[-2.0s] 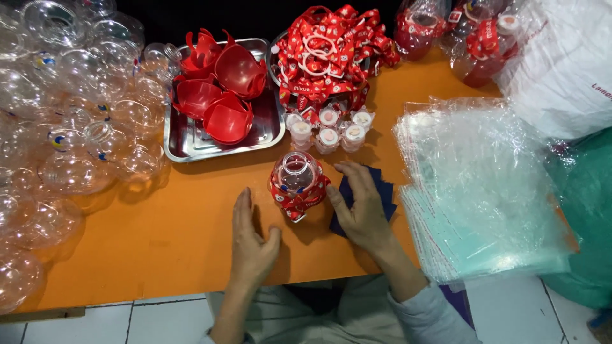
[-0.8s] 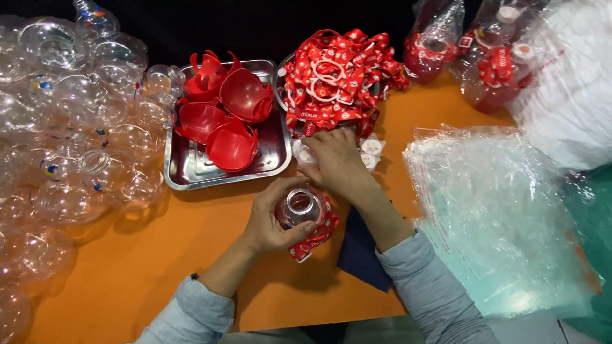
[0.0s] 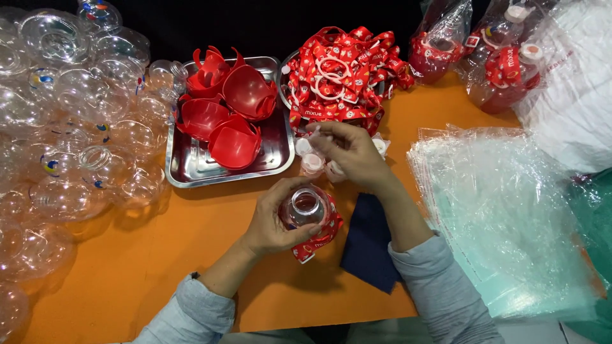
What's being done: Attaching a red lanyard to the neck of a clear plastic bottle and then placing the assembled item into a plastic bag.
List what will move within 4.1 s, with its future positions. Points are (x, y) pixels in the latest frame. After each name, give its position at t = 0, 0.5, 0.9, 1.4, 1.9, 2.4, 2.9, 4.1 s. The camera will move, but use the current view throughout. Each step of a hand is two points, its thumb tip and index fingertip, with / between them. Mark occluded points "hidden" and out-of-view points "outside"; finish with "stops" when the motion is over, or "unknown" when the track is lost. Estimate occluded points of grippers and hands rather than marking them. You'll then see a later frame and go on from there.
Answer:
white crown-shaped bottle cap: (322, 146) (312, 190) (305, 203) (306, 199) (303, 204) (301, 201) (305, 202) (308, 204)
left hand: (324, 230)/(313, 180) (322, 231)/(309, 182) (317, 228)/(307, 185) (316, 231)/(306, 186) (317, 231)/(304, 181) (319, 231)/(306, 180) (318, 230)/(304, 181) (309, 231)/(304, 177)
right hand: (310, 144)/(306, 129) (306, 204)/(294, 172) (301, 219)/(284, 193) (291, 215)/(297, 183) (297, 223)/(285, 170) (288, 223)/(290, 159) (301, 218)/(293, 164) (322, 264)/(352, 218)

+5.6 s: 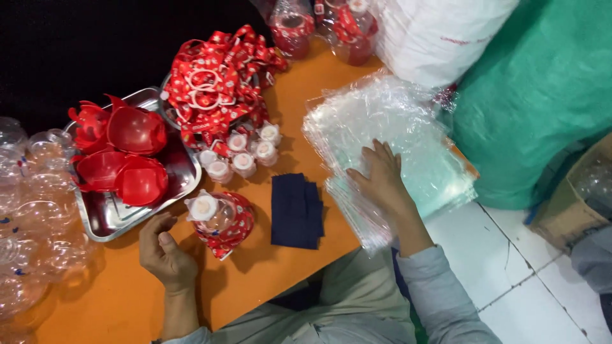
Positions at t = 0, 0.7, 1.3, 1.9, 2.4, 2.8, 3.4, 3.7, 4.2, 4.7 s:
clear plastic bottle with red lanyard: (222, 220) (222, 220) (222, 220) (222, 220) (222, 220) (222, 220) (225, 209) (262, 203) (268, 284) (302, 254)
white crown-shaped bottle cap: (203, 207) (203, 207) (203, 207) (203, 207) (203, 207) (203, 207) (217, 192) (267, 176) (257, 230) (306, 210)
clear plastic bag: (382, 148) (355, 118) (232, 274) (220, 302) (227, 305) (142, 289) (181, 284) (186, 281) (151, 250) (193, 244)
left hand: (161, 234)/(172, 219) (129, 250)/(133, 242) (187, 333)/(190, 286) (225, 320)/(208, 296) (239, 326)/(240, 305) (119, 308)/(86, 312) (231, 340)/(200, 294) (209, 316)/(206, 297) (163, 283)/(180, 251) (247, 272)/(222, 248)
right hand: (349, 170)/(363, 148) (374, 172)/(373, 158) (305, 259)/(300, 248) (257, 324)/(247, 296) (231, 281)/(235, 286) (201, 241)/(214, 174) (194, 225)/(201, 195) (242, 201)/(244, 180) (254, 272)/(231, 250) (297, 242)/(281, 218)

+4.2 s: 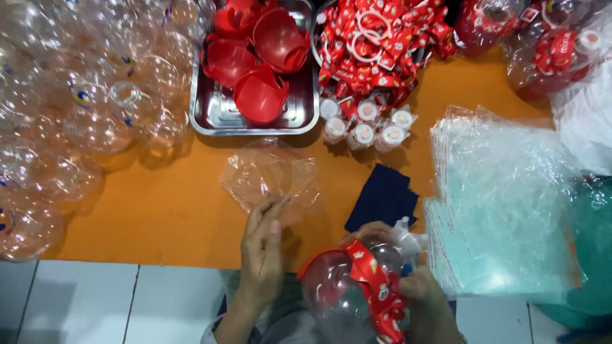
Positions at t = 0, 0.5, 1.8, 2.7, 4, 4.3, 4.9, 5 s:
clear plastic bottle with red lanyard: (361, 282) (385, 262) (404, 246) (346, 264) (357, 239) (362, 237) (361, 226) (363, 223)
white crown-shaped bottle cap: (408, 241) (434, 235) (451, 234) (379, 260) (411, 234) (416, 232) (412, 251) (411, 251)
clear plastic bag: (271, 183) (284, 188) (278, 197) (270, 189) (316, 179) (320, 174) (320, 183) (323, 183)
left hand: (274, 223)/(289, 197) (319, 243)/(309, 208) (316, 262)/(307, 233) (304, 238)/(305, 237) (314, 264)/(308, 235) (320, 261)/(310, 239) (329, 266)/(327, 261) (332, 266)/(331, 260)
right hand: (400, 288)/(359, 237) (415, 264)/(395, 222) (436, 246)/(422, 219) (342, 298)/(353, 233) (364, 258)/(382, 212) (373, 250)/(387, 211) (358, 254)/(398, 211) (356, 248)/(400, 213)

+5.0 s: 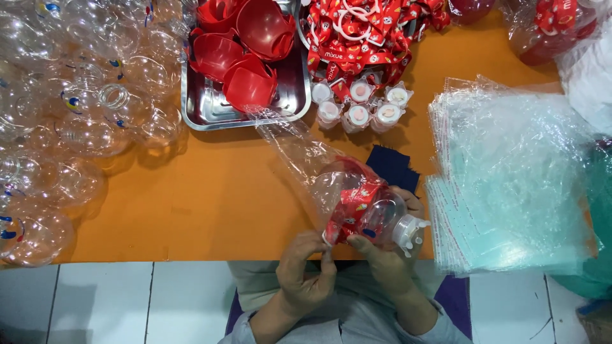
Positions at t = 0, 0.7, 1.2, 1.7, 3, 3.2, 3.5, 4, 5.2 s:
clear plastic bottle with red lanyard: (361, 208) (332, 204) (308, 201) (293, 201) (291, 204) (288, 198) (288, 187) (298, 172) (290, 189)
white crown-shaped bottle cap: (408, 232) (363, 220) (320, 184) (297, 189) (294, 192) (293, 184) (298, 166) (321, 178) (287, 176)
clear plastic bag: (314, 170) (305, 181) (294, 192) (288, 194) (287, 196) (285, 193) (288, 187) (296, 187) (288, 189)
left hand: (329, 253)/(327, 247) (310, 239)/(310, 233) (281, 211)/(281, 210) (263, 215)/(264, 212) (262, 216)/(260, 214) (249, 209)/(250, 207) (244, 191)/(230, 171) (232, 170)/(220, 147) (219, 211)/(213, 180)
right hand: (352, 234)/(395, 195) (342, 237)/(365, 183) (339, 211)/(333, 188) (323, 189)/(319, 183) (322, 180)/(320, 184) (327, 174)/(327, 178) (336, 161)/(338, 170) (363, 127)/(361, 134) (287, 194)/(275, 160)

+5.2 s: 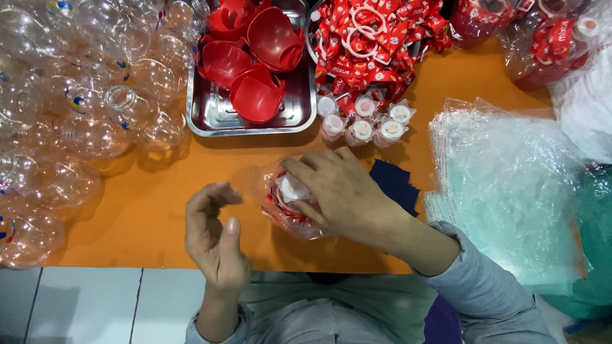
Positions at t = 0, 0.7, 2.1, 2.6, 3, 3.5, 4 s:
clear plastic bottle with red lanyard: (296, 199) (300, 205) (314, 197) (314, 197) (320, 195) (316, 215) (322, 231)
white crown-shaped bottle cap: (295, 186) (300, 190) (317, 185) (317, 185) (322, 181) (314, 199) (326, 221)
clear plastic bag: (295, 199) (301, 202) (317, 202) (316, 198) (319, 195) (316, 210) (322, 230)
left hand: (229, 219)/(223, 188) (278, 203)/(284, 187) (260, 195)/(259, 182) (303, 217)/(307, 205) (291, 180)/(296, 183) (279, 178)/(272, 157) (296, 205)/(310, 214)
right hand: (293, 204)/(283, 169) (299, 204)/(288, 180) (375, 210)/(328, 174) (346, 217)/(339, 208) (353, 170)/(350, 186) (343, 181)/(355, 198) (346, 209)/(335, 204)

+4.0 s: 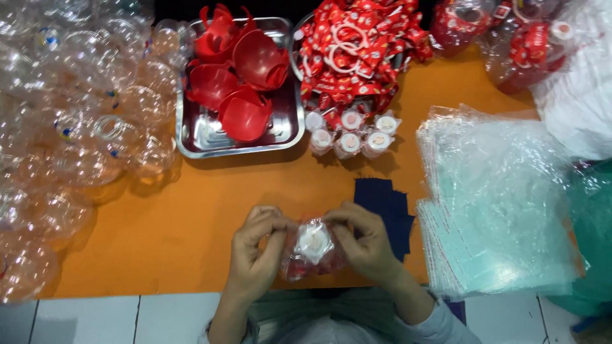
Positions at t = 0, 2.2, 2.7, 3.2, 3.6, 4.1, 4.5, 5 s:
clear plastic bottle with red lanyard: (312, 250) (494, 45) (491, 54) (491, 54) (489, 60) (487, 59) stops
white crown-shaped bottle cap: (314, 241) (516, 23) (516, 27) (516, 27) (514, 30) (517, 29) (510, 24) (510, 24)
clear plastic bag: (312, 248) (495, 42) (492, 51) (492, 51) (490, 57) (487, 56) (482, 56) (482, 56)
right hand: (334, 226)/(323, 222) (479, 38)/(534, 27) (490, 81)/(511, 78) (463, 118)/(479, 119) (459, 96)/(497, 89) (463, 95)/(482, 89) (476, 105)/(475, 110) (477, 93)/(475, 110)

